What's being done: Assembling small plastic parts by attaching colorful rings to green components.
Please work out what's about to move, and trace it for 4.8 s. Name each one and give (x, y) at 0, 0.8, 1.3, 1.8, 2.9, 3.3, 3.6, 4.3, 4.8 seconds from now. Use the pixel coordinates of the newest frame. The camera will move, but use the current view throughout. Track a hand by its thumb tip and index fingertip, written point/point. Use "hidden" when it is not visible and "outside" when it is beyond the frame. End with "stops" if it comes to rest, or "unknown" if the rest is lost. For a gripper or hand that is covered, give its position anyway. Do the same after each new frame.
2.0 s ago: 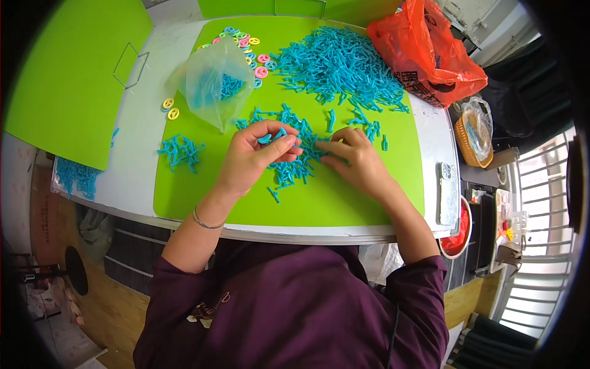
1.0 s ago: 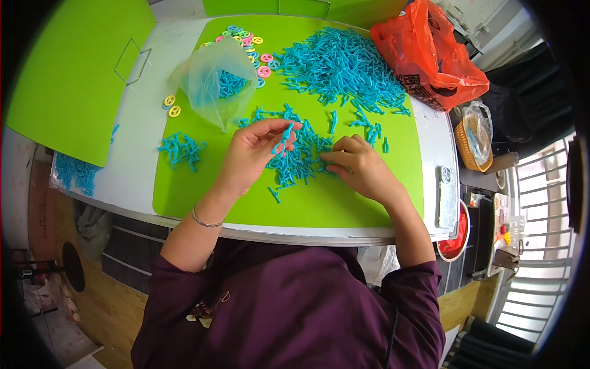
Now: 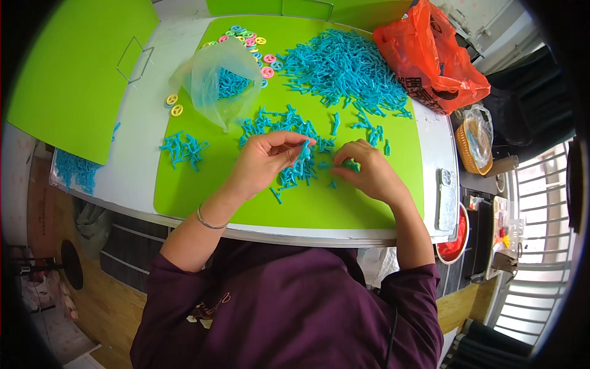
blue plastic linked part: (303, 153) (326, 176) (326, 176) (320, 175) (317, 174) (323, 180) (320, 181) (183, 148) hidden
small blue plastic connector: (332, 170) (338, 158) (331, 161) (332, 156) (327, 158) (331, 161) (328, 165) hidden hidden
blue plastic looped link: hidden hidden hidden hidden hidden hidden hidden (337, 128) (305, 140)
left hand: (300, 151)/(311, 144) (315, 172)/(322, 164) (315, 170)/(320, 162) (313, 166)/(315, 160) (314, 165)/(315, 163) (316, 173)/(314, 171) (316, 175)/(314, 173) (180, 148)/(178, 140) (300, 137)/(304, 134)
right hand: (338, 172)/(337, 161) (335, 165)/(338, 162) (332, 169)/(330, 167) (340, 157)/(331, 155) (333, 159)/(327, 158) (335, 163)/(329, 161) (329, 172)/(327, 167) (348, 127)/(339, 118) (310, 151)/(313, 140)

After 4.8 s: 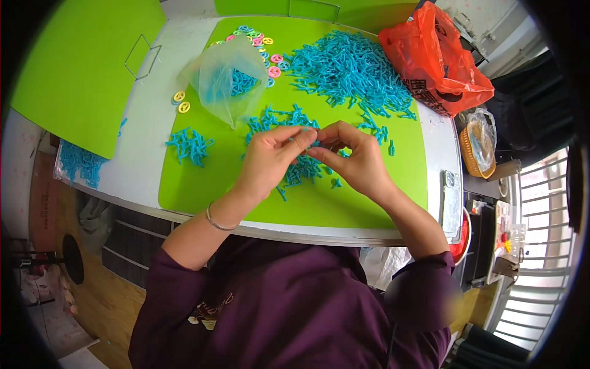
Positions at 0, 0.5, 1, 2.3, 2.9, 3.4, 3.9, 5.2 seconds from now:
blue plastic looped link: (313, 138) (280, 127) (298, 142) (314, 159) (303, 138) (276, 116) (271, 128) (314, 160)
small blue plastic connector: hidden hidden hidden hidden hidden hidden (350, 121) (333, 149)
left hand: (308, 136)/(312, 132) (273, 110)/(289, 110) (298, 128)/(308, 131) (316, 153)/(328, 150) (301, 134)/(313, 135) (269, 110)/(277, 107) (294, 131)/(288, 124) (313, 160)/(315, 151)
right hand: (317, 149)/(320, 139) (378, 106)/(379, 101) (354, 104)/(358, 101) (338, 160)/(335, 151) (330, 150)/(332, 140) (328, 131)/(329, 124) (349, 127)/(349, 121) (341, 143)/(331, 139)

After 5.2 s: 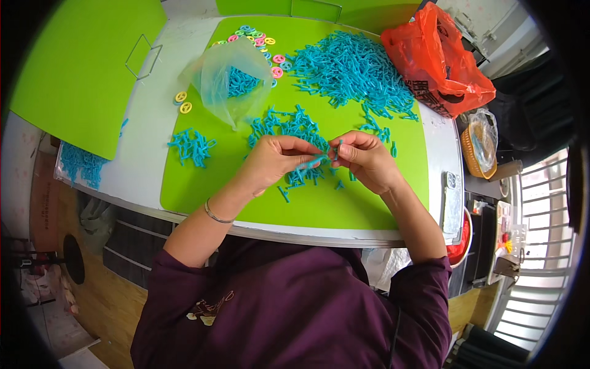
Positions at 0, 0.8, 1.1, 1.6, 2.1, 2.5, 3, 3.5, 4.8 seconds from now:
blue plastic looped link: (315, 161) (324, 169) (322, 172) (323, 158) (321, 160) (322, 164) (319, 144) (279, 115) (314, 136)
small blue plastic connector: (335, 150) (333, 147) (329, 150) (330, 147) (329, 151) (325, 158) (333, 141) hidden hidden
left hand: (315, 161)/(316, 152) (315, 158)/(317, 154) (315, 163)/(317, 157) (315, 154)/(314, 160) (318, 161)/(307, 173) (315, 163)/(303, 177) (323, 156)/(322, 148) (271, 114)/(285, 114) (305, 142)/(315, 140)
right hand: (343, 144)/(332, 140) (339, 146)/(328, 146) (336, 149)/(326, 149) (335, 148)/(327, 145) (332, 151)/(323, 152) (327, 156)/(321, 156) (340, 136)/(329, 139) (336, 129)/(333, 122) (328, 144)/(320, 144)

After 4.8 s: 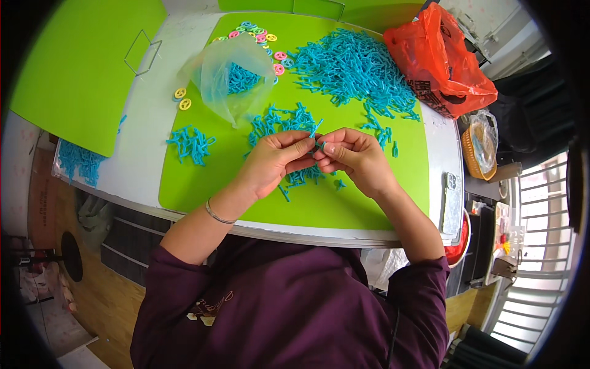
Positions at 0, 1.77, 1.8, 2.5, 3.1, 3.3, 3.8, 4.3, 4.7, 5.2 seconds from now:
blue plastic looped link: (315, 135) (331, 128) (331, 127) (321, 139) (331, 159) (342, 164) (372, 165) (346, 174) (322, 191) (330, 182)
small blue plastic pin: (322, 146) (351, 130) (349, 132) (142, 203) (142, 203) (142, 203) (154, 199) (166, 196) (322, 174) (317, 175)
left hand: (307, 141)/(316, 138) (326, 136)/(332, 130) (327, 135)/(333, 131) (309, 122)/(316, 128) (321, 159)/(331, 163) (222, 178)/(228, 159) (149, 212)/(151, 201) (159, 194)/(151, 178) (313, 176)/(321, 171) (313, 177)/(321, 170)
right hand: (330, 143)/(322, 143) (354, 132)/(350, 131) (355, 134)/(351, 132) (338, 145)/(333, 138) (328, 166)/(326, 148) (337, 175)/(336, 156) (366, 171)/(370, 159) (358, 186)/(362, 177) (336, 205)/(331, 194) (332, 200)/(322, 189)

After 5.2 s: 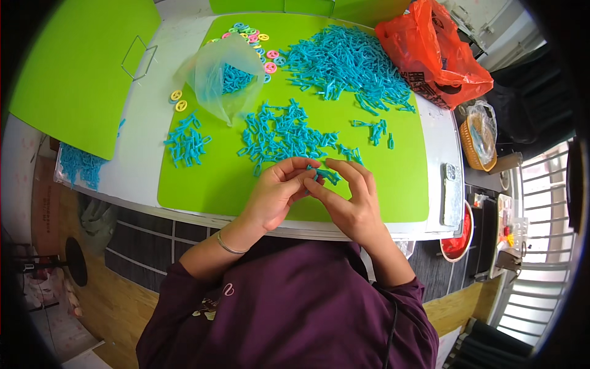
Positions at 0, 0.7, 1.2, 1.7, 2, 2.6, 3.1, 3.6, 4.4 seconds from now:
blue plastic looped link: (324, 175) (325, 181) (315, 188) (312, 193) (311, 215) (297, 194) (319, 131) (320, 148) (318, 150)
left hand: (308, 172)/(315, 164) (307, 172)/(317, 166) (308, 178)/(320, 165) (311, 189)/(320, 166) (314, 202)/(315, 159) (286, 184)/(295, 173) (299, 128)/(306, 119) (309, 145)/(314, 141) (309, 146)/(309, 149)
right hand: (327, 194)/(316, 183) (333, 200)/(322, 194) (344, 187)/(343, 176) (333, 196)/(333, 186) (335, 203)/(329, 198) (346, 155)/(339, 146) (330, 144)/(324, 133) (336, 138)/(330, 137) (330, 139)/(327, 138)

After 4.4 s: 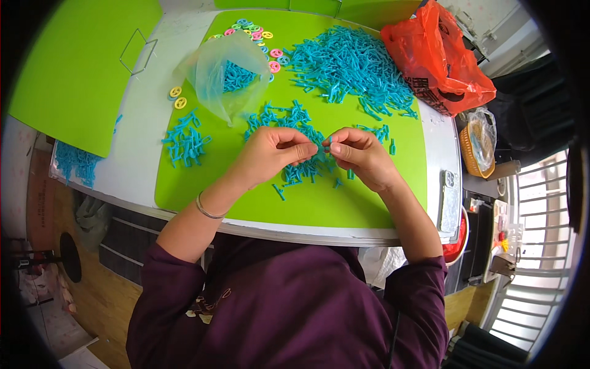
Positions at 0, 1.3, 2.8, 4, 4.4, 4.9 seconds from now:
blue plastic looped link: (321, 154) (311, 137) (318, 138) (315, 140) (169, 131) hidden
blue plastic looped link: hidden hidden hidden hidden (369, 128) (328, 149)
left hand: (312, 150)/(312, 153) (300, 130)/(307, 131) (309, 145)/(321, 141) (319, 158)/(321, 142) (170, 139)/(167, 117) (314, 144)/(322, 141)
right hand: (333, 144)/(331, 143) (345, 134)/(337, 133) (336, 151)/(331, 146) (331, 152)/(322, 147) (373, 127)/(371, 117) (343, 158)/(336, 149)

